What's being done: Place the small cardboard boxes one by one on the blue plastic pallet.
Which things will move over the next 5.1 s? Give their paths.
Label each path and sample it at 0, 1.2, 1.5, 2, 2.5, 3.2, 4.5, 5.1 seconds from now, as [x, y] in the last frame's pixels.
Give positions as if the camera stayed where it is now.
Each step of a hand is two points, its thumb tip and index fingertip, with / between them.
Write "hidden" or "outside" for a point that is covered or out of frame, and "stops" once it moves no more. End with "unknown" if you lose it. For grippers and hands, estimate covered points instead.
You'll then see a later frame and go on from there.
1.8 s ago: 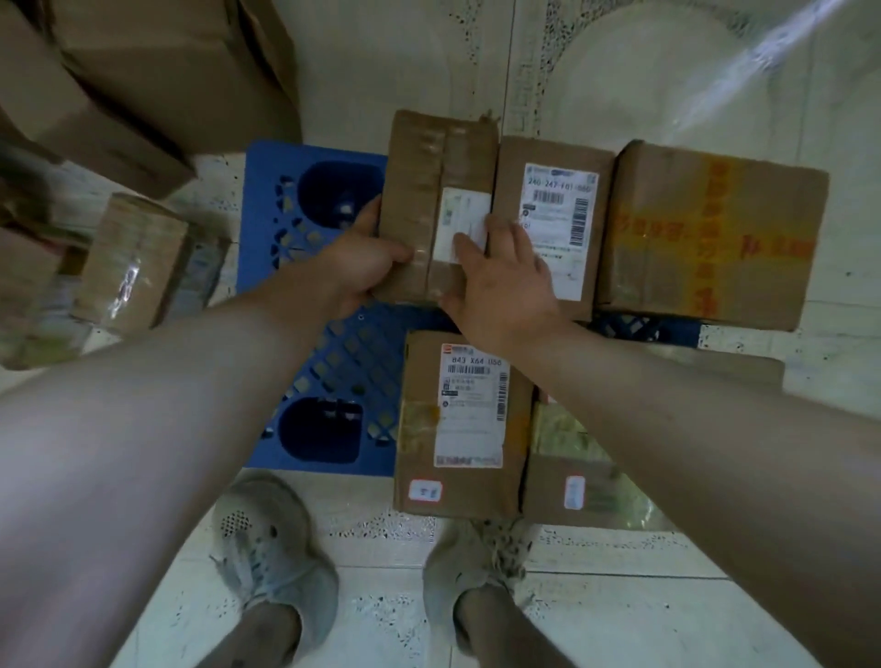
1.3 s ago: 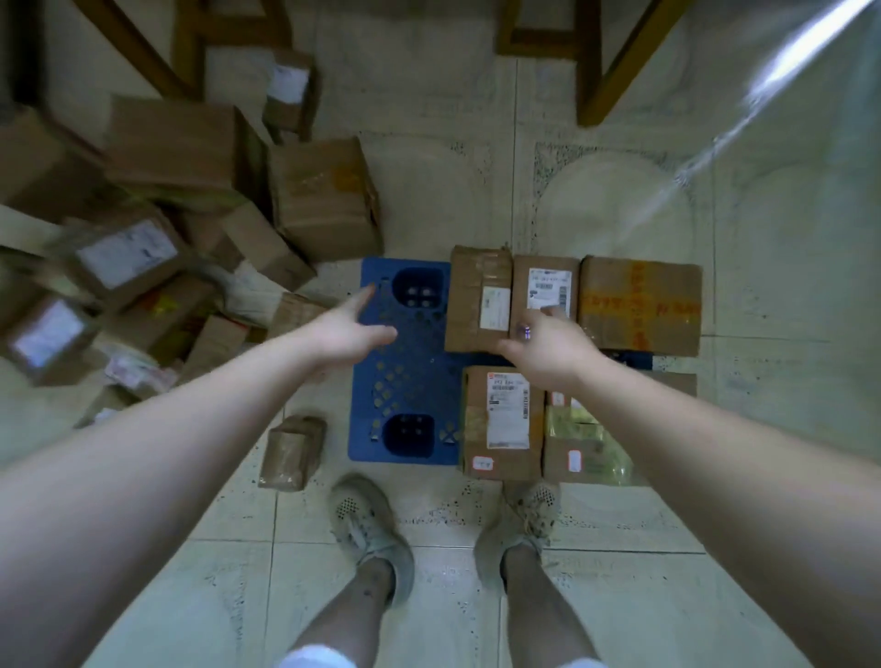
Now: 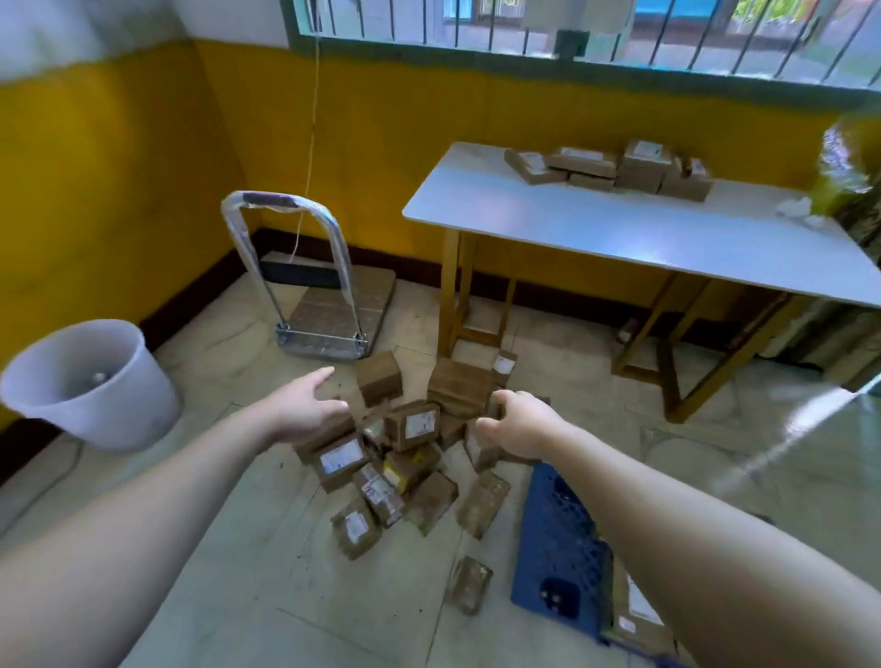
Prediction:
cardboard box with red-cornered shipping label: [413, 424] [413, 424] [414, 423] [413, 428] [405, 359] [510, 448] [634, 525] [579, 573]
left hand: [350, 401]/[334, 364] [369, 359]/[371, 349] [404, 404]/[401, 396] [403, 415]/[401, 412] [367, 352]/[375, 343] [454, 444]/[467, 435] [630, 543]/[627, 505] [574, 604]/[561, 561]
right hand: [475, 418]/[494, 387] [403, 380]/[421, 383] [407, 427]/[412, 431] [407, 431]/[414, 436] [385, 356]/[407, 360] [488, 473]/[513, 470] [648, 580]/[663, 524] [584, 612]/[594, 572]

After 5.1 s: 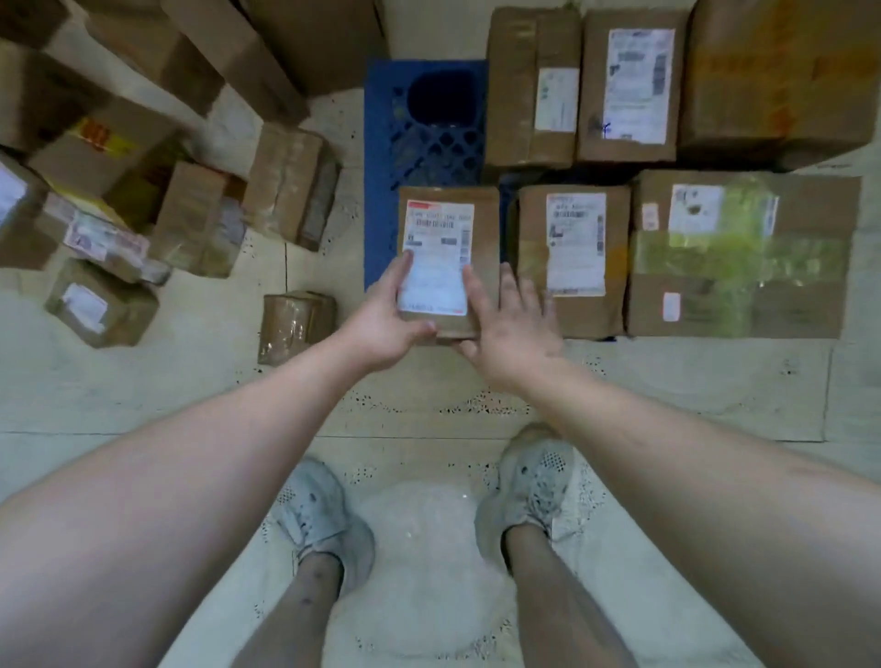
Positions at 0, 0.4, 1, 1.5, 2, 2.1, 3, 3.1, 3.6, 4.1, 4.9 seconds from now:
cardboard box with red-cornered shipping label: [447, 262] [466, 257] [460, 247] stops
taped cardboard box with white shipping label: [290, 186] [290, 186] [290, 186] [290, 186] [290, 186] [290, 186] [227, 87] [206, 56] [307, 1] [429, 51] [443, 78]
left hand: [431, 327]/[405, 253] [450, 324]/[426, 252] [189, 335]/[172, 268] outside [163, 142]/[150, 106] [210, 156]/[200, 110] [132, 51]/[143, 40] [107, 2]/[125, 2] outside [397, 12]/[403, 25] [387, 73]/[368, 69]
right hand: [452, 333]/[470, 255] [476, 329]/[487, 261] [330, 312]/[370, 230] [77, 250]/[168, 166] [246, 139]/[290, 124] [268, 153]/[300, 148] [181, 21]/[260, 59] outside/[238, 7] [237, 6]/outside [416, 79]/outside [439, 121]/[465, 51]

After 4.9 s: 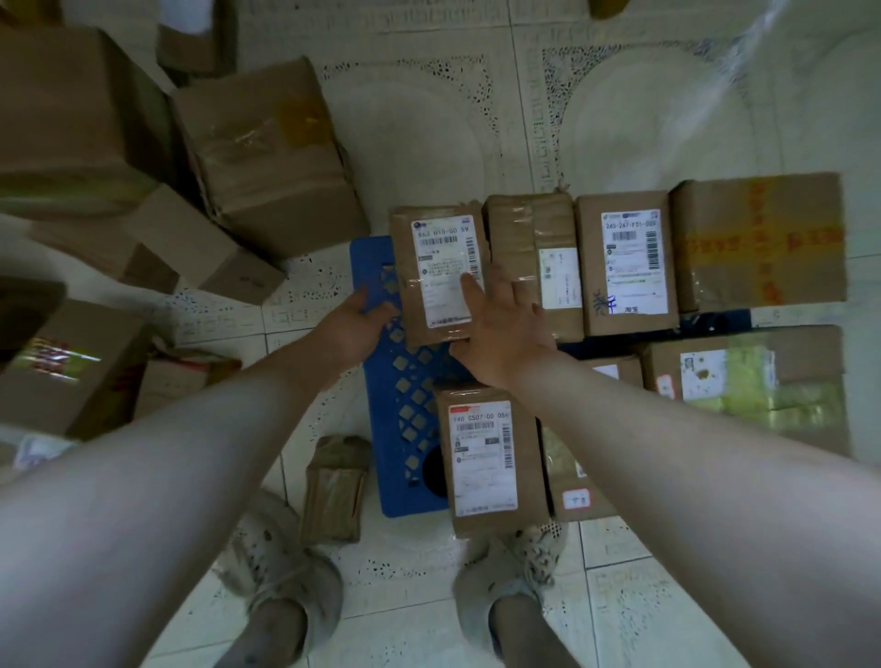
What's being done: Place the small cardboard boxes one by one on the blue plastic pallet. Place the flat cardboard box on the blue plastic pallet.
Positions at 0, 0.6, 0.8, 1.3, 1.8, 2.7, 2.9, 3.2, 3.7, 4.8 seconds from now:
small tape-wrapped brown box: [335, 489] [335, 489] [343, 483] [320, 472] [240, 424] [399, 453] [399, 467] [410, 464] [413, 481] [413, 481]
left hand: [393, 296]/[365, 277] [288, 495]/[268, 444] [313, 503]/[289, 457] [266, 474]/[269, 478] [123, 499]/[115, 461] [383, 502]/[360, 451] [384, 516]/[368, 460] [409, 490]/[386, 452] [341, 485]/[300, 450] outside
right hand: [452, 337]/[467, 264] [320, 540]/[337, 454] [329, 531]/[345, 500] [289, 517]/[298, 494] [168, 517]/[259, 438] [417, 520]/[426, 460] [426, 528]/[429, 474] [436, 519]/[436, 460] [424, 522]/[428, 456] outside/[20, 177]

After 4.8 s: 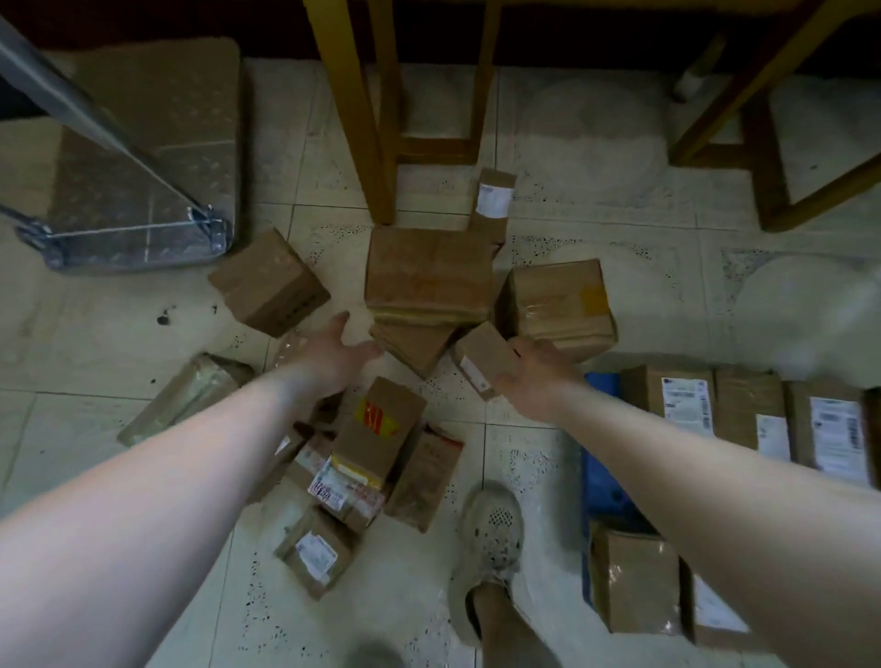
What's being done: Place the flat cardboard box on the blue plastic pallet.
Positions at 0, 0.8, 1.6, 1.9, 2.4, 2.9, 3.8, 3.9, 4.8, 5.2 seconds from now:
large cardboard box with faded print: [429, 275] [383, 267] hidden hidden hidden hidden hidden outside outside outside
left hand: [381, 332]/[345, 305] [326, 279]/[297, 271] unknown
right hand: [492, 371]/[508, 340] [416, 298]/[447, 290] unknown

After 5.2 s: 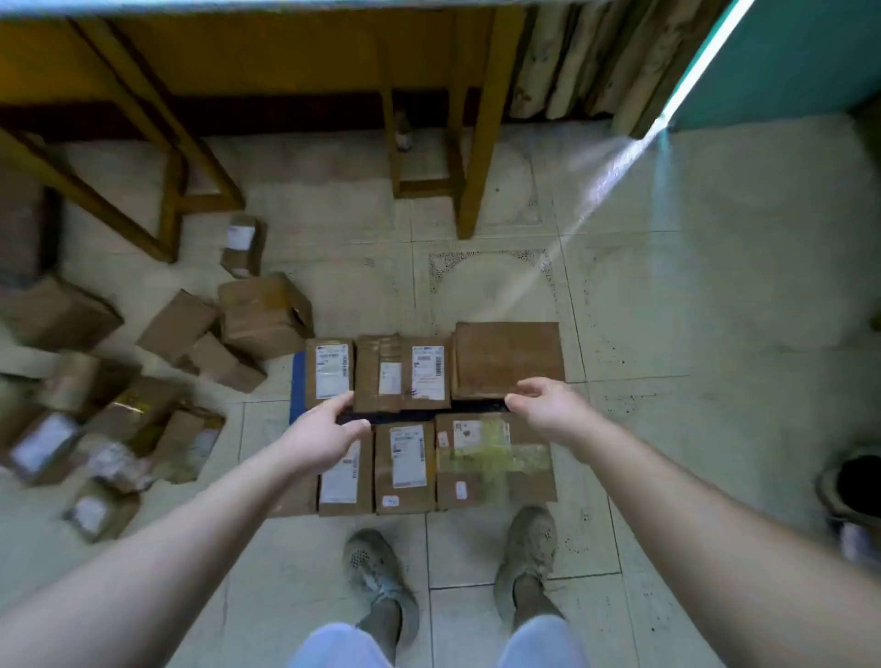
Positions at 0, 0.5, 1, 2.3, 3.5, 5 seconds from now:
left hand: [369, 416]/[350, 383] [71, 567]/[42, 488] outside outside outside unknown
right hand: [507, 394]/[518, 379] [314, 461]/[347, 393] outside outside outside unknown

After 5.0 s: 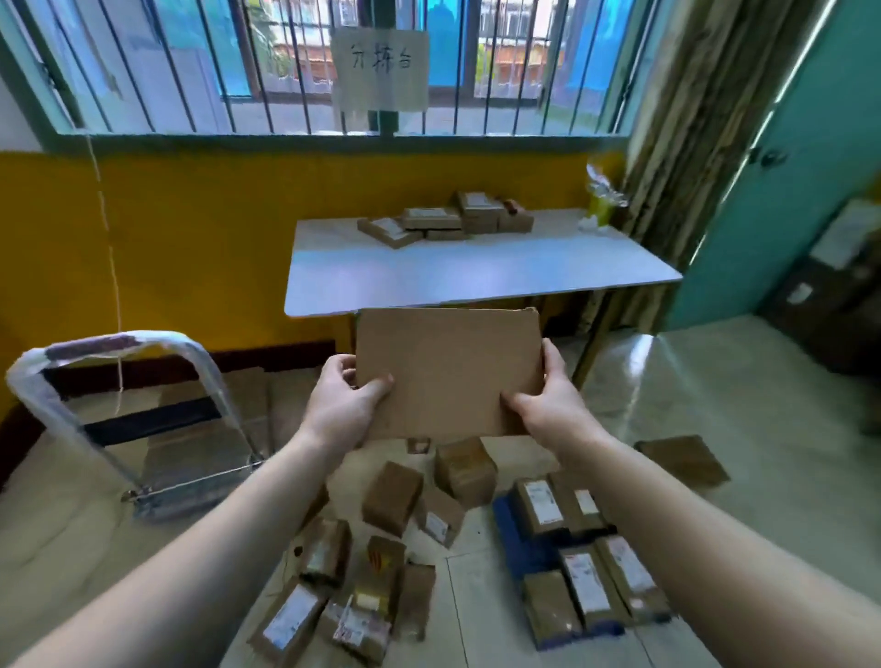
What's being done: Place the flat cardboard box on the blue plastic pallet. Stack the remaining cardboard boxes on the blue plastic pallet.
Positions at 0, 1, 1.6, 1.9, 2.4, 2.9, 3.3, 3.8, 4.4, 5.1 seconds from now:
flat cardboard box: [447, 372] outside outside outside [802, 495] [728, 539] [732, 542] [797, 529] [797, 529] hidden
left hand: [392, 368]/[367, 354] outside [880, 345]/[838, 328] [869, 389]/[825, 377] [790, 516]/[755, 497] [713, 560]/[685, 543] [725, 565]/[685, 544] [773, 568]/[721, 559] [696, 506]/[636, 497] [458, 520]/[412, 513]
right hand: [502, 386]/[537, 334] outside outside outside [830, 494]/[816, 469] [754, 543]/[746, 519] [762, 551]/[751, 525] [807, 517]/[777, 499] [713, 460]/[675, 436] [521, 458]/[500, 435]

